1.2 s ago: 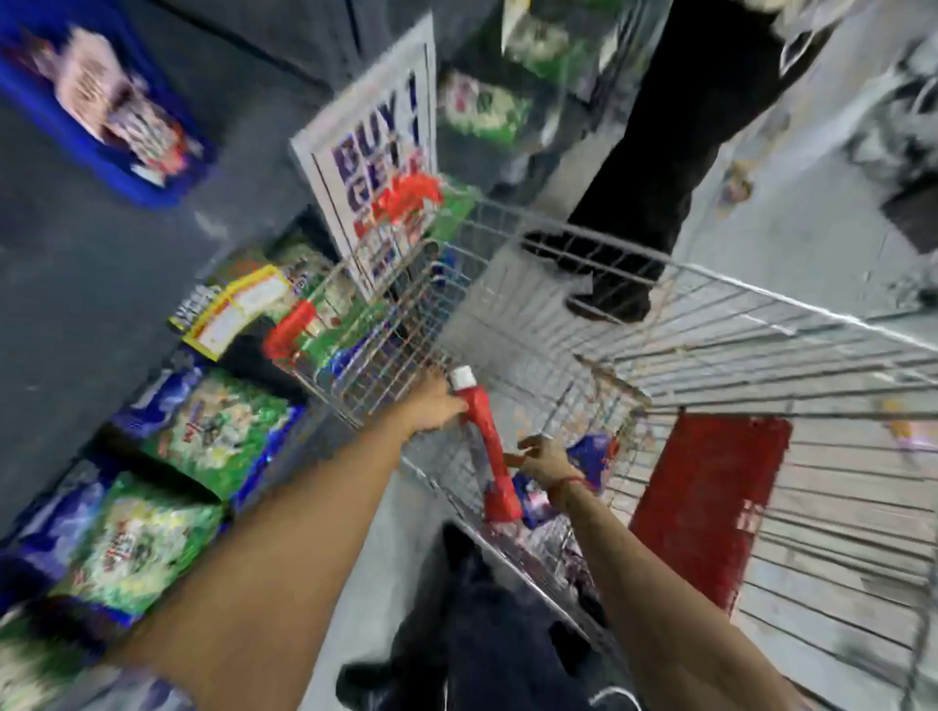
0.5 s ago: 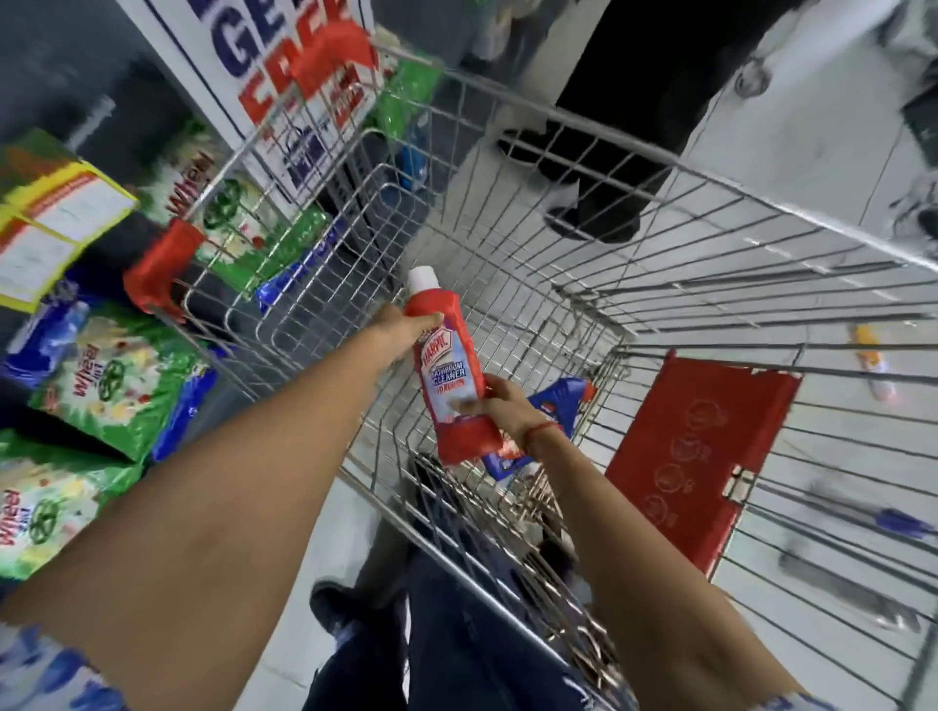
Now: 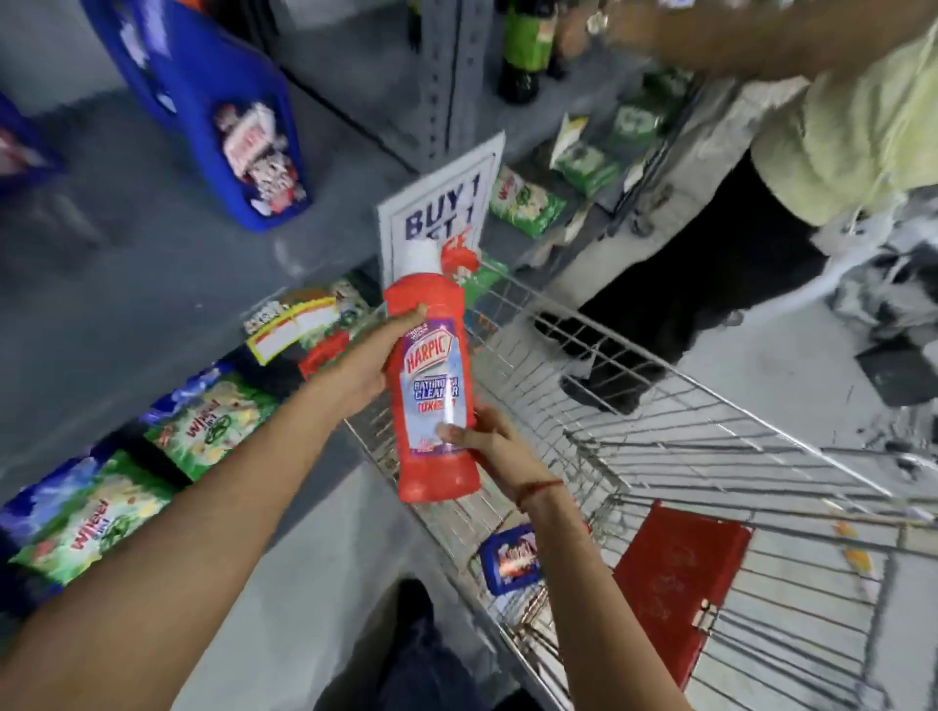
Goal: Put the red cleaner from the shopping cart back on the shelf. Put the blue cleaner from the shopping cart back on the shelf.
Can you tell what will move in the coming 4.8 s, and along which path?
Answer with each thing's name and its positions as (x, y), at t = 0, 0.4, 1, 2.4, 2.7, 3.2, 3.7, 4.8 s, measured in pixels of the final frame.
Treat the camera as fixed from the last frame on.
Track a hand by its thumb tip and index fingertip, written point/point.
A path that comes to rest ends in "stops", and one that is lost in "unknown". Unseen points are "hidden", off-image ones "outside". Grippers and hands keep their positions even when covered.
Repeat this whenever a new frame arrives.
red Harpic bathroom cleaner bottle: (431, 378) outside hidden hidden hidden hidden hidden hidden
blue Harpic toilet cleaner bottle: (519, 557) (519, 557) (519, 557) (519, 557) (519, 557) (536, 543) (538, 535) (296, 274)
left hand: (432, 310)/(444, 328) outside unknown
right hand: (435, 441)/(429, 410) (121, 497)/(93, 440) outside (258, 487)/(254, 469) (508, 441)/(511, 436) (553, 555)/(543, 570) (531, 549)/(517, 558) (340, 301)/(335, 274)

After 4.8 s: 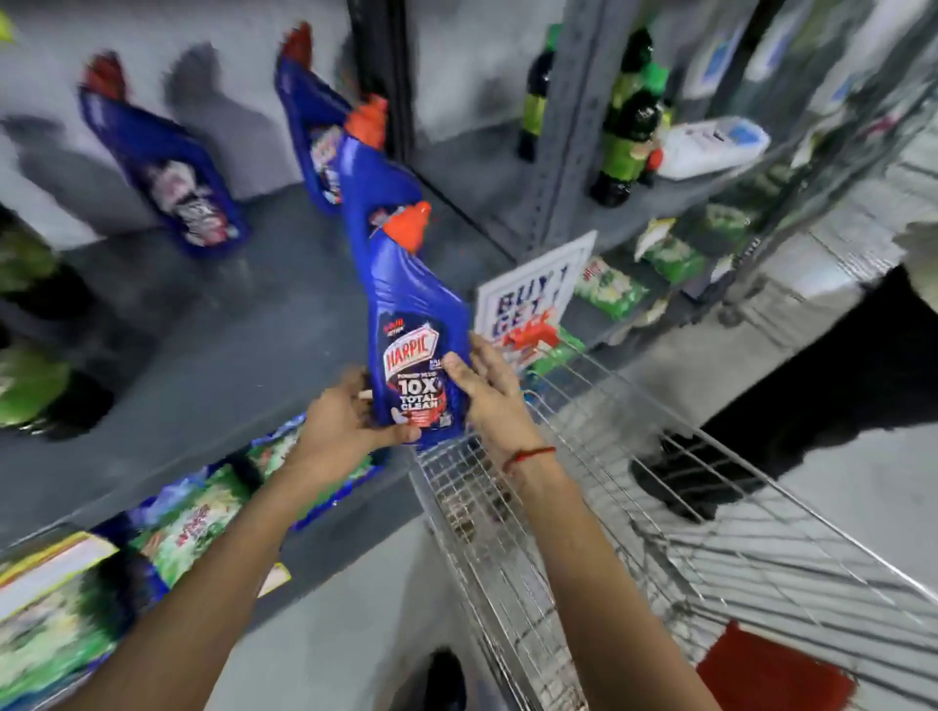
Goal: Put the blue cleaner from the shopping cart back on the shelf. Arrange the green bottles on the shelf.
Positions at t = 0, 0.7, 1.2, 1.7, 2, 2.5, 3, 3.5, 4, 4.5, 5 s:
blue Harpic toilet cleaner bottle: (415, 340) (214, 267) (228, 286) (234, 279) (234, 277) (238, 277) (255, 280) stops
blue Harpic toilet cleaner bottle: (372, 183) (372, 183) (372, 183) (386, 212) (391, 217) (391, 214) (397, 224) (397, 224) (397, 224) (397, 224) hidden
dark Sunny bottle with green cap: (37, 388) (37, 388) (37, 388) (37, 388) (37, 388) (37, 388) (37, 388) outside outside outside outside
left hand: (411, 442)/(393, 383) (263, 356)/(210, 306) (277, 371)/(226, 329) (280, 358)/(245, 330) (276, 353)/(245, 327) (278, 354)/(247, 329) (222, 395)/(189, 364) outside outside outside outside
right hand: (441, 365)/(441, 342) (257, 284)/(245, 250) (319, 286)/(334, 274) (343, 275)/(427, 231) (351, 278)/(427, 235) (350, 279)/(422, 238) (326, 337)/(372, 313) (1, 461)/(84, 367) (14, 446)/(66, 374) outside outside

